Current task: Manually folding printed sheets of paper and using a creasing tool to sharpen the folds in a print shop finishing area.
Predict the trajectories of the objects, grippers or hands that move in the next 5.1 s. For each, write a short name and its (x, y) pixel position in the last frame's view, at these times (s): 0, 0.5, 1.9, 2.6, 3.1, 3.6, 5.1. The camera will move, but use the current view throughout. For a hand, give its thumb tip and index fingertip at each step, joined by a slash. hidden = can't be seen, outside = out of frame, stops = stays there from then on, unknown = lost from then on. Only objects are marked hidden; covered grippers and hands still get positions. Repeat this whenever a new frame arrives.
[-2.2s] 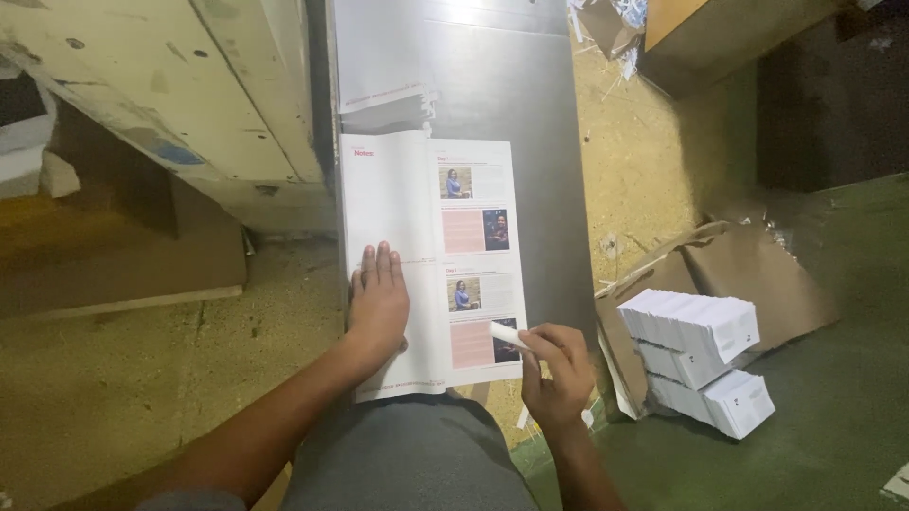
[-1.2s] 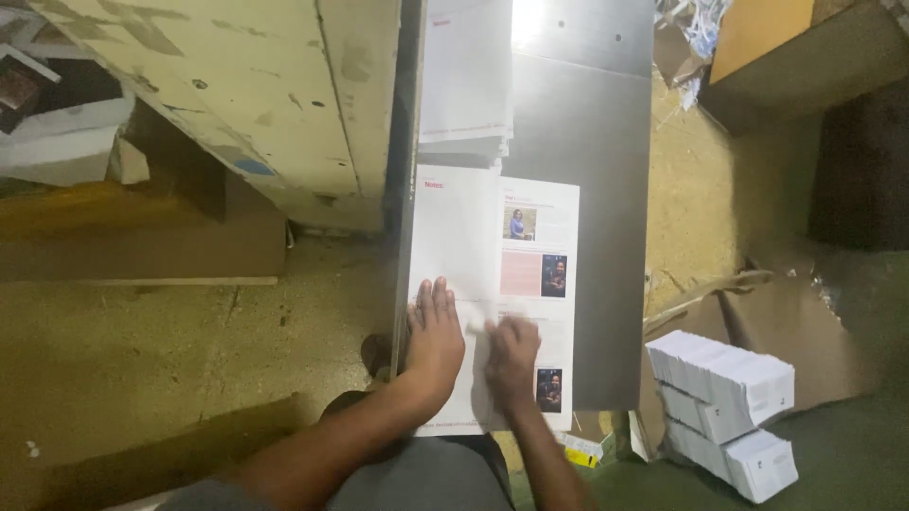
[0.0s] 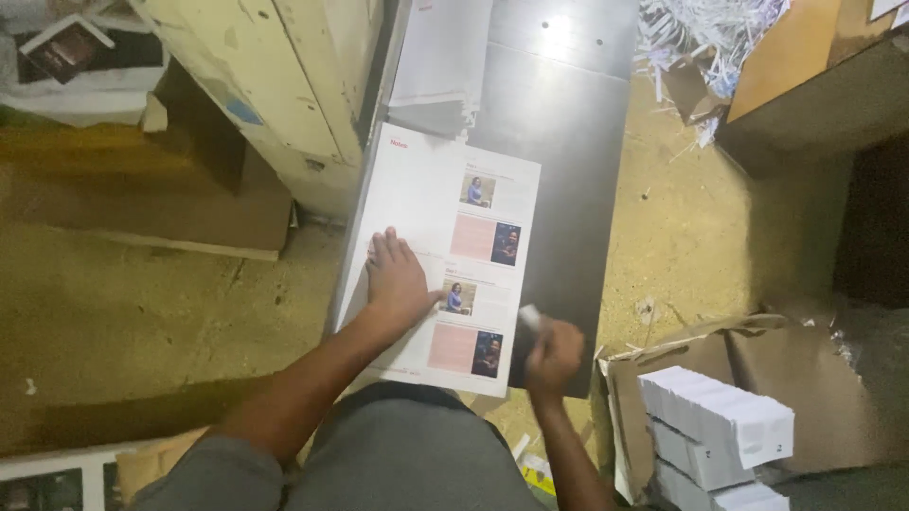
white creasing stick: (533, 318) (569, 311) stops
set of printed sheets: (403, 255) (402, 248) (442, 32) stops
set of printed sheets: hidden hidden (447, 255) (439, 257) (443, 249) (442, 249) (415, 253)
left hand: (441, 298)/(400, 241) (443, 283)/(404, 233) (516, 278)/(534, 272) (515, 261)/(541, 219) (527, 244)/(509, 206) (522, 238)/(507, 200) (403, 220)/(397, 195)
right hand: (534, 330)/(530, 331) (413, 328)/(425, 312) (517, 349)/(530, 349) (501, 382)/(502, 404) (459, 377)/(467, 386) (468, 381)/(473, 382) (430, 263)/(431, 226)

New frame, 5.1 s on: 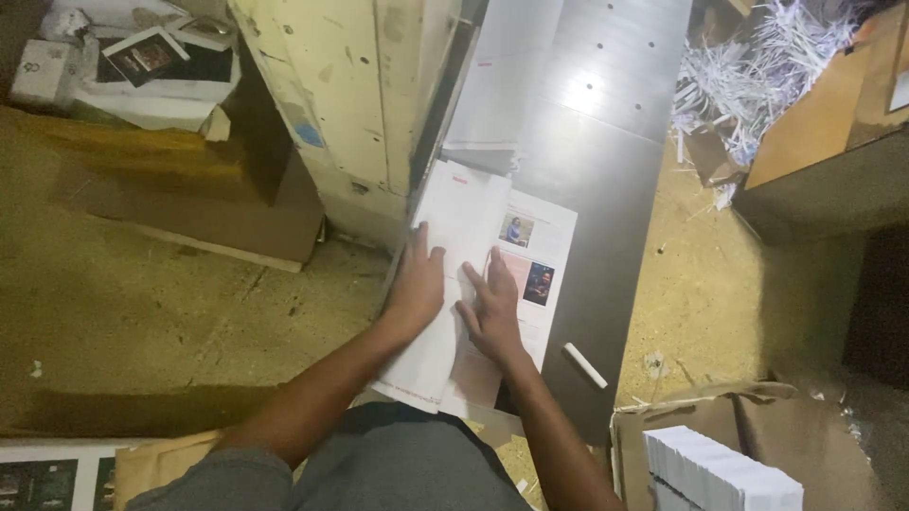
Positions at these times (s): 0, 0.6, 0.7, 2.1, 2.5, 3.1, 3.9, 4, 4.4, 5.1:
white creasing stick: (585, 365) (585, 365) (585, 365) (507, 166) (442, 384) (585, 368) stops
set of printed sheets: (445, 287) (440, 281) (440, 282) (436, 273) (442, 274) (437, 277) (538, 54) (517, 57) (499, 89) (499, 89)
left hand: (440, 255)/(435, 231) (415, 329)/(439, 267) (413, 320)/(437, 269) (422, 295)/(437, 265) (422, 293)/(437, 269) (406, 334)/(431, 272) (386, 408)/(409, 396) (382, 417)/(407, 410) (544, 377)/(576, 381) (542, 303)/(538, 312)
right hand: (459, 298)/(464, 263) (453, 296)/(458, 262) (507, 301)/(512, 268) (516, 177)/(515, 172) (442, 387)/(446, 384) (546, 351)/(554, 339) (554, 129)/(565, 107) (550, 121)/(549, 102) (562, 286)/(562, 284) (513, 425)/(523, 423)

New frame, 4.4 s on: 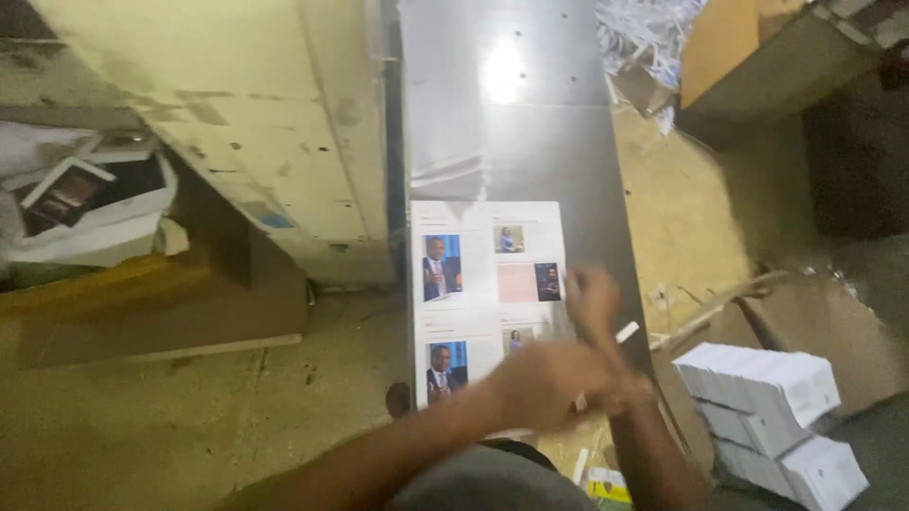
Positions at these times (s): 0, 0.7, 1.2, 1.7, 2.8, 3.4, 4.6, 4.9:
set of printed sheets: (490, 315) (490, 318) (490, 317) (496, 314) (498, 316) (494, 314) (463, 320) (460, 319)
left hand: (609, 392)/(641, 387) (558, 298)/(555, 307) (552, 303)/(559, 306) (560, 292)/(538, 258) (538, 291)/(547, 252) (552, 290)/(545, 244) (463, 362)/(463, 300) (460, 394)/(456, 307)
right hand: (569, 276)/(568, 273) (576, 425)/(584, 419) (582, 421)/(583, 435) (542, 419)/(553, 433) (547, 433)/(549, 433) (546, 434)/(559, 435) (471, 322)/(462, 294) (518, 319)/(508, 293)

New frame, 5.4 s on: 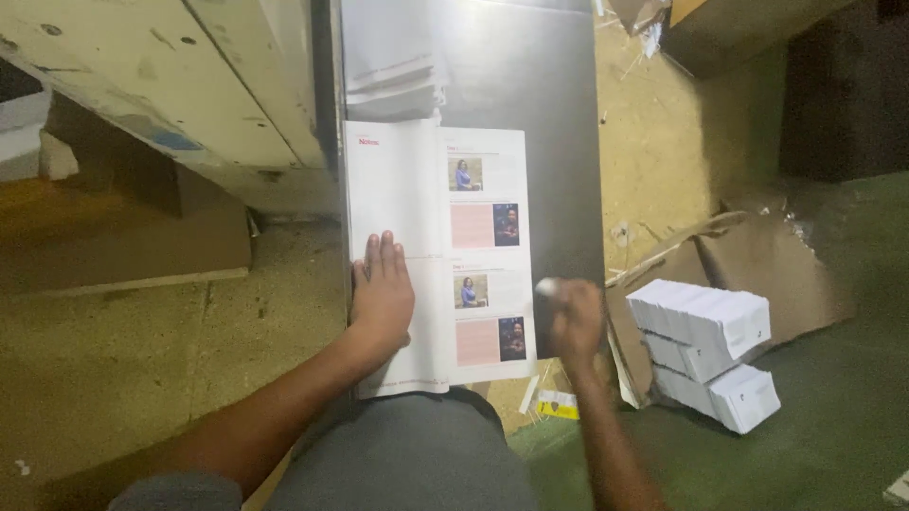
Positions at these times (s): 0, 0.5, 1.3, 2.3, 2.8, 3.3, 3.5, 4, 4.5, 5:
white creasing stick: (550, 288) (435, 338) (445, 249) (575, 291) stops
set of printed sheets: (398, 257) (406, 265) (415, 260) (419, 274) outside (397, 13) stops
left hand: (396, 344)/(397, 254) (390, 293)/(395, 253) (397, 297)/(396, 253) (396, 330)/(394, 313) (381, 399)/(388, 367) (438, 364)/(454, 349) (504, 300)/(509, 290) (519, 243)/(528, 244) (529, 249)/(526, 212) (538, 248)/(508, 203)
right hand: (552, 302)/(543, 298) (430, 347)/(437, 326) (450, 263)/(459, 263) (435, 343)/(448, 324) (494, 92)/(526, 59) (483, 97)/(488, 92) (544, 272)/(550, 272) (530, 373)/(535, 370) (502, 372)/(506, 387) (503, 380)/(507, 383)

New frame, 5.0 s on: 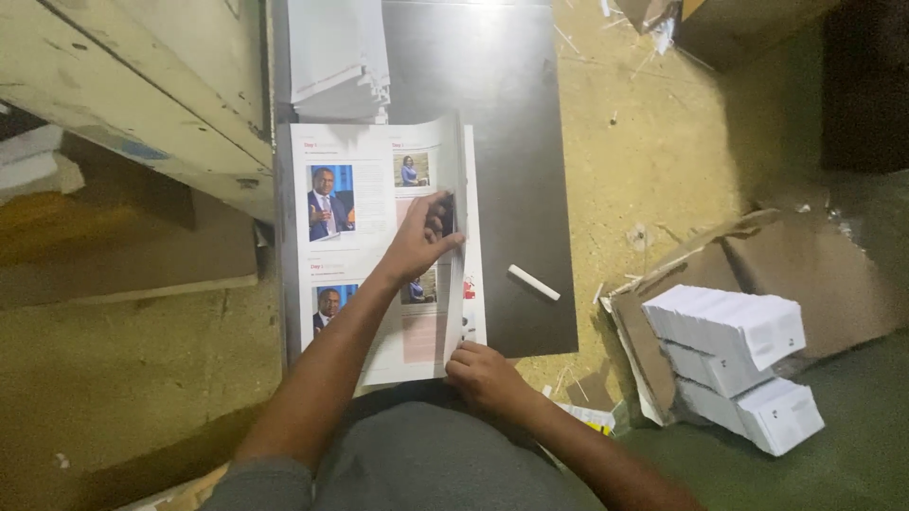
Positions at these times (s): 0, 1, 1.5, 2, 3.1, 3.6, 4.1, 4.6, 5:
white creasing stick: (534, 282) (534, 282) (534, 282) (534, 282) (376, 370) (373, 211) (389, 199) (521, 285) (541, 276)
set of printed sheets: (381, 253) (376, 259) (395, 261) (350, 264) (346, 255) (352, 255) (359, 260) (344, 271) (361, 265)
left hand: (468, 236)/(446, 194) (451, 236)/(442, 181) (424, 251)/(424, 219) (342, 269)/(340, 232) (337, 293)/(348, 246) (350, 286)/(350, 246) (345, 281)/(348, 245) (342, 312)/(340, 254) (339, 317)/(339, 281)
right hand: (442, 373)/(450, 377) (448, 381)/(458, 381) (452, 284)/(437, 262) (363, 265)/(351, 236) (395, 366)/(383, 356) (371, 214)/(388, 230) (403, 204)/(401, 212) (517, 299)/(512, 283) (408, 317)/(428, 295)

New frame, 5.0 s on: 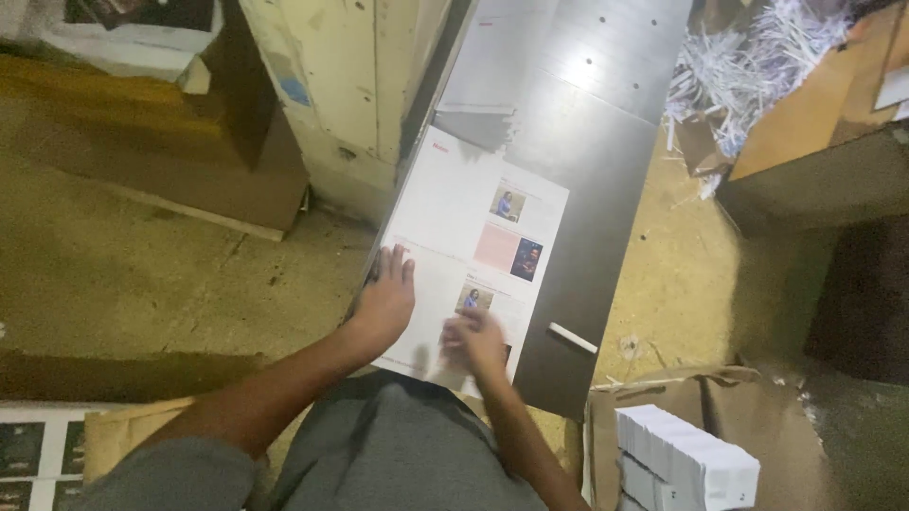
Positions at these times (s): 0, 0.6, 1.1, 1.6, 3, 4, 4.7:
set of printed sheets: (433, 257) (551, 29) (506, 38) stops
left hand: (393, 294)/(406, 263) (391, 313)/(408, 293) (451, 323)/(475, 318) (533, 272)/(524, 281) (543, 267)/(532, 228) (530, 267)/(535, 220) (443, 250)/(453, 215)
right hand: (450, 320)/(471, 309) (552, 133)/(572, 121) (551, 171)/(554, 177) (500, 392)/(512, 386) (471, 387)/(482, 397) (470, 388)/(481, 398) (472, 271)/(478, 238)

